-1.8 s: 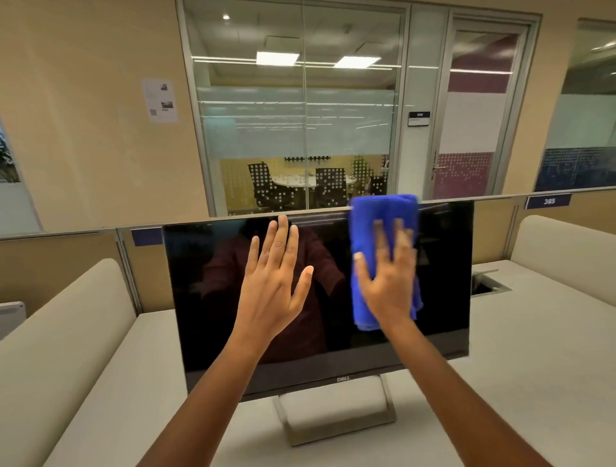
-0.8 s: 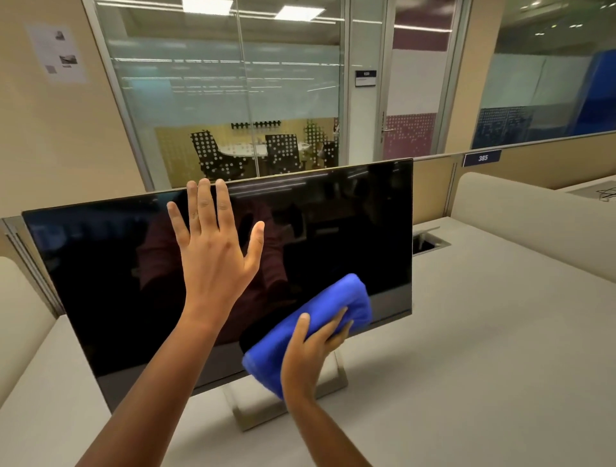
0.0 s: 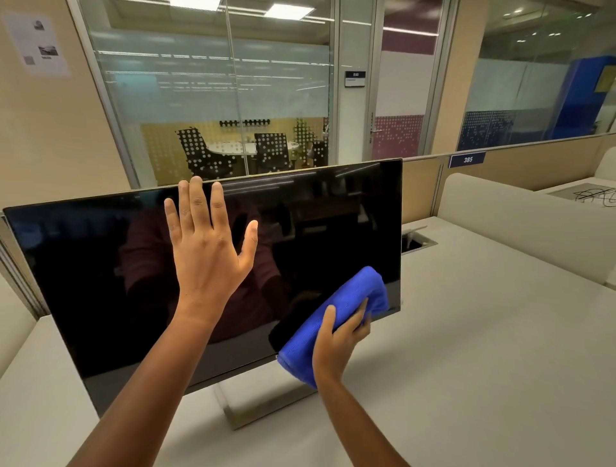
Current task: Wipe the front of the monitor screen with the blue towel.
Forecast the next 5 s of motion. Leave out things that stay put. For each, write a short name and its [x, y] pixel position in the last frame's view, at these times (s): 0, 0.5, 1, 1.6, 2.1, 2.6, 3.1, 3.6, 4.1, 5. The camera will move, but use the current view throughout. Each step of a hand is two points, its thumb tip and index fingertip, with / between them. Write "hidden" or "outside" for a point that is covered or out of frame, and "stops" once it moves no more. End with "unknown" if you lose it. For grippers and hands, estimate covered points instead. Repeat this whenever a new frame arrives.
blue towel: [333, 324] [380, 288] [385, 241] [384, 278] [394, 188] [291, 211] [335, 206] [254, 219] [241, 200] [99, 240]
black Dell monitor: [231, 277] [239, 283] [241, 286] [241, 287] [245, 287] [251, 285] [256, 281] [255, 279] [261, 276] [240, 290]
left hand: [249, 217]/[209, 186] [247, 217]/[207, 187] [251, 218]/[208, 189] [254, 218]/[207, 192] [252, 217]/[207, 195] [251, 219]/[208, 196] [241, 221]/[212, 198] [207, 227]/[186, 190] [96, 252]/[48, 212] [22, 282]/outside
right hand: [332, 307]/[363, 297] [396, 262]/[413, 268] [393, 210]/[401, 208] [397, 247]/[401, 243] [378, 156]/[379, 149] [256, 189]/[263, 170] [311, 177]/[317, 164] [212, 194]/[225, 178] [217, 159]/[222, 133] [34, 224]/[29, 177]

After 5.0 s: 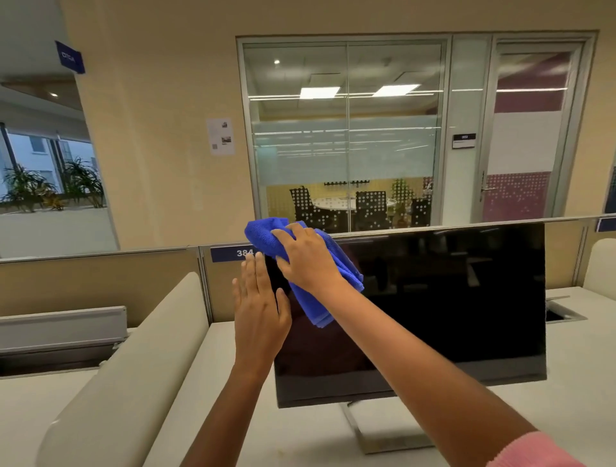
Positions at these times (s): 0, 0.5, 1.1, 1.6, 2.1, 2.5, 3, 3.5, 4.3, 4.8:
blue towel: [304, 268] [305, 269] [305, 270] [301, 324] [306, 420] [286, 292] [301, 380] [309, 450] outside outside
left hand: [278, 287]/[260, 255] [339, 264]/[305, 234] [311, 261]/[309, 236] [276, 304]/[261, 283] [279, 393]/[274, 373] [265, 273]/[247, 246] [296, 347]/[262, 330] [296, 410]/[272, 392] outside/[463, 442] outside
right hand: [277, 253]/[276, 226] [362, 224]/[361, 218] [381, 237]/[381, 230] [379, 240]/[383, 230] [377, 242]/[383, 230] [376, 242]/[382, 229] [378, 241]/[382, 228] [379, 242]/[381, 226] [444, 391]/[430, 360] outside

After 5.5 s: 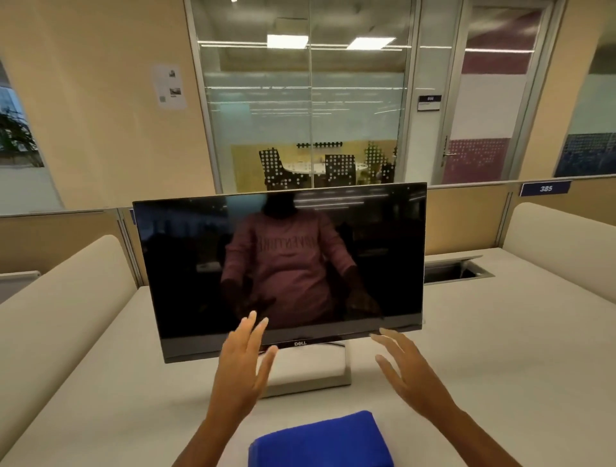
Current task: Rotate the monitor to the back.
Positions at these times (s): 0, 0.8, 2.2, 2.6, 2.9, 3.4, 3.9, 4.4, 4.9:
black Dell monitor: [289, 272] [293, 273] [291, 271] [291, 272] [290, 272] [294, 274] [292, 278] [291, 280] [286, 285]
left hand: [277, 344]/[267, 319] [219, 213]/[188, 185] [249, 214]/[236, 182] [278, 222]/[253, 185] [270, 222]/[253, 182] [263, 219]/[258, 179] [274, 211]/[262, 177] [287, 208]/[274, 182] [287, 201]/[278, 184]
right hand: [373, 359]/[369, 335] [397, 192]/[401, 177] [338, 202]/[351, 181] [330, 208]/[351, 207] [322, 207]/[344, 196] [309, 212]/[337, 183] [313, 228]/[337, 187] [329, 234]/[354, 196] [311, 233]/[335, 189]

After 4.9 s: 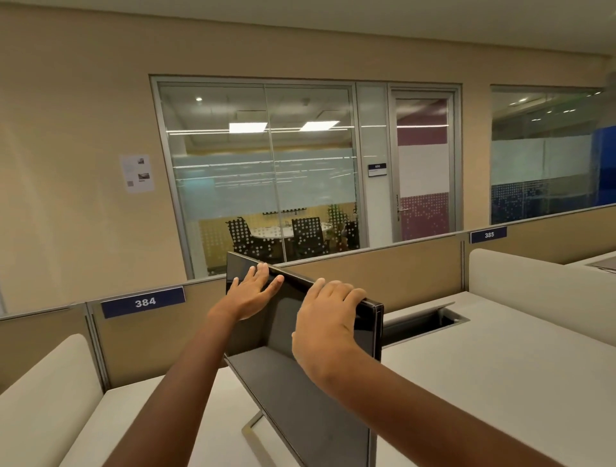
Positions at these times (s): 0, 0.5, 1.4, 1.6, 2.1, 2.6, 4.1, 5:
black Dell monitor: [287, 366] [291, 362] [292, 349] [291, 355] [282, 358] [274, 355] [276, 350] [279, 341]
left hand: [279, 280]/[266, 263] [278, 267]/[272, 260] [314, 281]/[282, 264] [303, 281]/[279, 262] [304, 289]/[283, 263] [290, 291]/[278, 273] [284, 286]/[266, 265] [260, 305]/[245, 268]
right hand: [310, 310]/[327, 267] [290, 312]/[306, 302] [280, 280]/[257, 271] [287, 276]/[255, 264] [292, 275]/[261, 260] [298, 277]/[264, 264] [314, 272]/[294, 252] [341, 259]/[314, 244]

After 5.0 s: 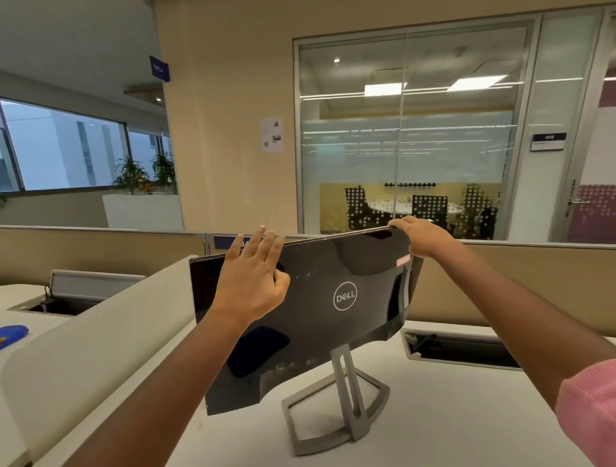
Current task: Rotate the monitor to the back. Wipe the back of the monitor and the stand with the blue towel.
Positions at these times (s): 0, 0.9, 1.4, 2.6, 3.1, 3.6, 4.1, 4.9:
blue towel: hidden outside outside outside outside outside outside [319, 296]
black Dell monitor: [318, 310] [335, 307] [338, 307] [336, 309] [336, 305] [336, 305] [336, 305] [322, 300]
left hand: [283, 266]/[284, 226] [272, 251]/[276, 221] [271, 248]/[278, 221] [264, 253]/[272, 228] [273, 294]/[272, 253] outside outside [218, 255]/[221, 228]
right hand: [417, 243]/[389, 219] [416, 241]/[418, 230] [411, 247]/[419, 234] [401, 260]/[421, 233] [353, 329]/[368, 296] outside outside [290, 296]/[307, 265]

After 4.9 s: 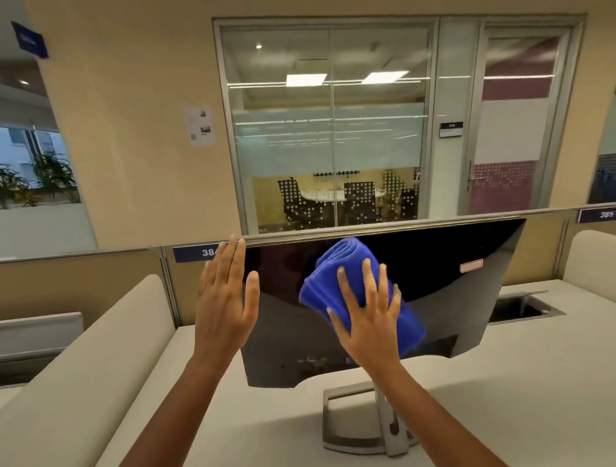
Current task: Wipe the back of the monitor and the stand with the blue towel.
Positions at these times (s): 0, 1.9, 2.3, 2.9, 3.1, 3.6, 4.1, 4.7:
blue towel: [360, 297] [281, 306] [323, 380] [268, 297] [306, 291] [330, 289] [453, 278] [477, 277]
black Dell monitor: [371, 300] [353, 305] [355, 305] [357, 305] [359, 306] [365, 307] [367, 302] [356, 306]
left hand: [254, 271]/[241, 238] [178, 261]/[227, 244] unknown
right hand: [331, 303]/[343, 265] [252, 316]/[240, 284] [324, 391]/[271, 368] [239, 295]/[237, 257] [290, 286]/[297, 245] [311, 281]/[322, 238] [438, 264]/[464, 231] [468, 251]/[507, 225]

